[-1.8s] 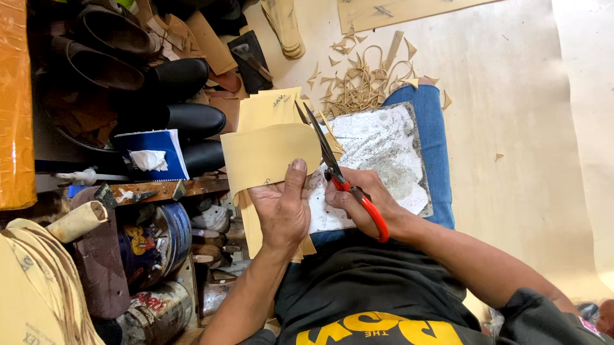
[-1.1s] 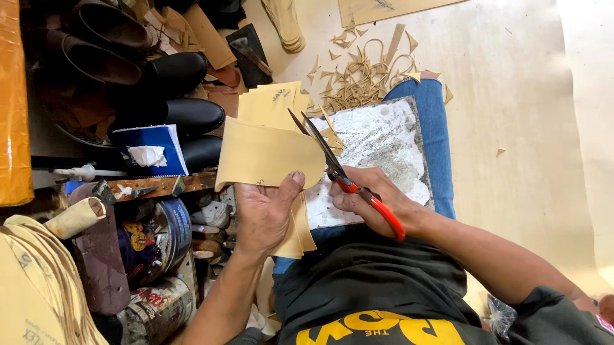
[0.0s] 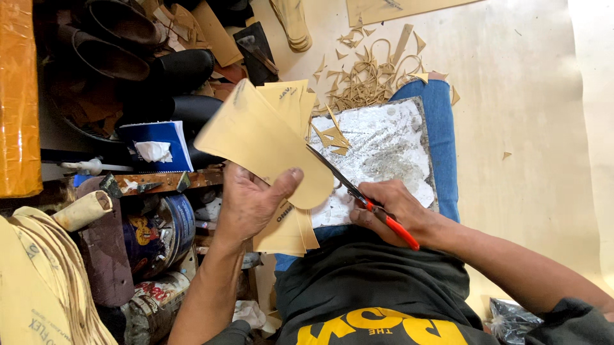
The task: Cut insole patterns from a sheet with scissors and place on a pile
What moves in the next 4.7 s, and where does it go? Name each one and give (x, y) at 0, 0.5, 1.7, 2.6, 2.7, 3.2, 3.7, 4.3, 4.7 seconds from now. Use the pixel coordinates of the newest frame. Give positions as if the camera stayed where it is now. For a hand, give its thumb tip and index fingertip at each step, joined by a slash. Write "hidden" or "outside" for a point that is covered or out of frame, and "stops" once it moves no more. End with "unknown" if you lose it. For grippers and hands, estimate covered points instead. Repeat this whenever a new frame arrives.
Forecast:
red-handled scissors: (361, 197) (359, 199) (350, 175) (332, 146) (336, 115) (336, 98) (395, 158) (391, 151) (383, 148)
tan insole piece: (261, 139) (271, 147) (284, 149) (170, 196) (178, 199) (180, 201) (9, 300) outside (12, 297)
left hand: (298, 170)/(288, 143) (311, 185)/(304, 154) (313, 176)/(301, 144) (71, 244)/(127, 193) (81, 250)/(140, 188) (96, 257)/(143, 199) outside outside outside
right hand: (352, 212)/(363, 213) (345, 212)/(361, 213) (342, 208)/(347, 214) (344, 159)/(340, 142) (345, 124)/(350, 112) (341, 108)/(348, 102) (370, 156)/(378, 152) (371, 157)/(378, 150) (365, 154)/(374, 156)

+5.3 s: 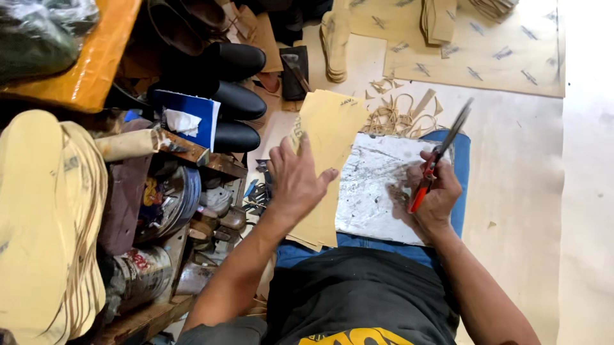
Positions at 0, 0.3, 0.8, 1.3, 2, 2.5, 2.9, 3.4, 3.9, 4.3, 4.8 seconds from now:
red-handled scissors: (434, 161) (426, 169) (381, 209) (380, 193) (420, 200) (459, 169) (383, 187) (381, 184) (387, 187) (400, 192) (394, 208)
tan insole piece: (324, 158) (300, 165) (315, 174) (353, 176) (373, 189) (351, 64) (332, 117) (333, 129) (336, 140) (342, 140) (332, 175)
left hand: (336, 173)/(305, 135) (308, 141)/(307, 134) (296, 134)/(301, 116) (348, 154)/(348, 149) (364, 164)/(367, 168) (279, 81)/(272, 52) (355, 137)/(341, 106) (351, 150)/(334, 114) (354, 173)/(347, 134) (353, 179)/(354, 142) (313, 119)/(314, 110)
right hand: (409, 167)/(421, 153) (400, 173)/(400, 171) (364, 223)/(363, 231) (374, 213)/(373, 196) (419, 214)/(414, 224) (439, 171)/(446, 203) (361, 203)/(364, 189) (369, 198)/(368, 201) (379, 196)/(380, 196) (393, 195)/(394, 212) (362, 231)/(372, 230)

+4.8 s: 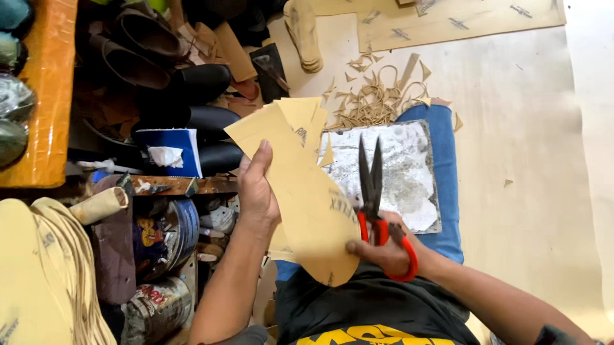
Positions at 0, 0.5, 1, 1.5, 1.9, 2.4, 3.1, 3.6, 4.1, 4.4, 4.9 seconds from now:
red-handled scissors: (372, 211) (354, 197) (361, 198) (403, 187) (407, 171) (352, 191) (362, 192) (381, 189) (357, 132) (395, 97) (413, 99)
tan insole piece: (302, 192) (320, 203) (319, 206) (312, 211) (243, 85) (293, 159) (289, 159) (278, 160) (153, 252) (249, 201) (274, 195)
left hand: (267, 142)/(269, 130) (313, 169)/(313, 154) (317, 176)/(320, 169) (313, 183)/(317, 157) (267, 176)/(237, 134) (321, 166)/(297, 139) (320, 179)/(305, 146) (306, 189)/(304, 164) (59, 263)/(68, 269) (218, 171)/(212, 159) (278, 187)/(259, 160)
right hand: (343, 242)/(354, 238) (342, 205)/(342, 194) (354, 218)/(359, 223) (390, 197)/(406, 214) (387, 181)/(402, 209) (336, 206)/(337, 191) (358, 211)/(356, 216) (370, 197)/(376, 209) (336, 153)/(335, 143) (360, 118)/(358, 111) (377, 131)/(372, 126)

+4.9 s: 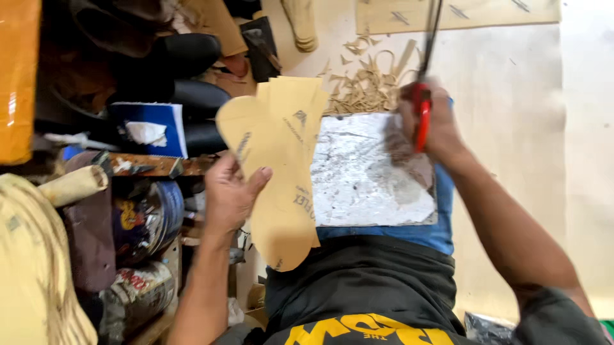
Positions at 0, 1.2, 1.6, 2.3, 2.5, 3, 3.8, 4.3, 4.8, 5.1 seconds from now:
red-handled scissors: (423, 86) (352, 201) (353, 200) (355, 201) (355, 201) (349, 186) (344, 190) (343, 180) (351, 178) (359, 180)
tan insole piece: (271, 180) (280, 148) (291, 164) (302, 177) (304, 178) (314, 184) (317, 186) (319, 189) (321, 195) (324, 203)
left hand: (275, 172)/(255, 142) (293, 162)/(276, 127) (305, 174)/(291, 134) (316, 186)/(300, 143) (319, 187)/(302, 145) (315, 167)/(306, 140) (305, 160)/(303, 141) (312, 156)/(308, 150) (319, 163)/(316, 161) (320, 174)/(326, 157)
right hand: (383, 118)/(377, 112) (347, 219)/(350, 214) (347, 211)/(351, 212) (344, 208)/(348, 211) (344, 211)/(350, 212) (336, 204)/(344, 201) (343, 198)/(346, 206) (339, 193)/(346, 199) (342, 193)/(348, 198) (350, 198)/(351, 196)

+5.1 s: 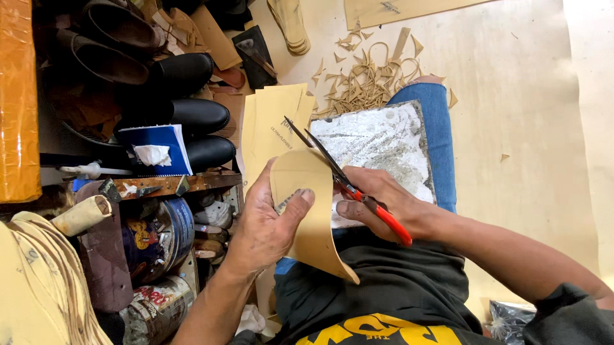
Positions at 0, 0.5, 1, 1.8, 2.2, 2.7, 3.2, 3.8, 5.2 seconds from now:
red-handled scissors: (345, 185) (370, 199) (403, 189) (337, 178) (338, 176) (338, 173) (342, 186) (345, 190) (353, 200)
tan insole piece: (309, 213) (311, 230) (326, 230) (264, 158) (267, 163) (270, 165) (258, 164) (254, 157) (269, 145)
left hand: (301, 184)/(307, 167) (312, 205)/(319, 184) (312, 243)/(340, 203) (298, 162)/(271, 136) (296, 168)/(279, 142) (294, 171)/(286, 147) (280, 178)/(271, 148) (286, 173)/(276, 142) (308, 184)/(302, 156)
right hand: (337, 204)/(341, 201) (369, 219)/(377, 223) (407, 207)/(423, 212) (331, 197)/(334, 205) (328, 192)/(331, 199) (329, 187)/(331, 193) (337, 208)/(339, 213) (339, 209)/(339, 208) (340, 214)/(351, 210)

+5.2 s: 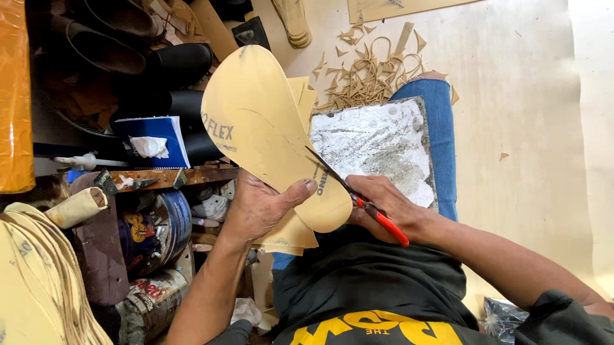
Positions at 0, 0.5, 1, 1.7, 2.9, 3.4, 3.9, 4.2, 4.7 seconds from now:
red-handled scissors: (355, 196) (354, 201) (365, 208) (378, 157) hidden (395, 128) (405, 118) (407, 109) (401, 118)
tan insole piece: (271, 139) (271, 142) (291, 149) (242, 144) outside outside (16, 304) stops
left hand: (310, 180)/(305, 151) (288, 165)/(281, 133) (313, 174)/(304, 144) (159, 168)/(217, 137) outside outside outside (171, 267)/(152, 251) (303, 158)/(252, 119)
right hand: (341, 210)/(352, 207) (341, 213)/(350, 216) (343, 193)/(345, 208) (356, 164)/(356, 179) unknown

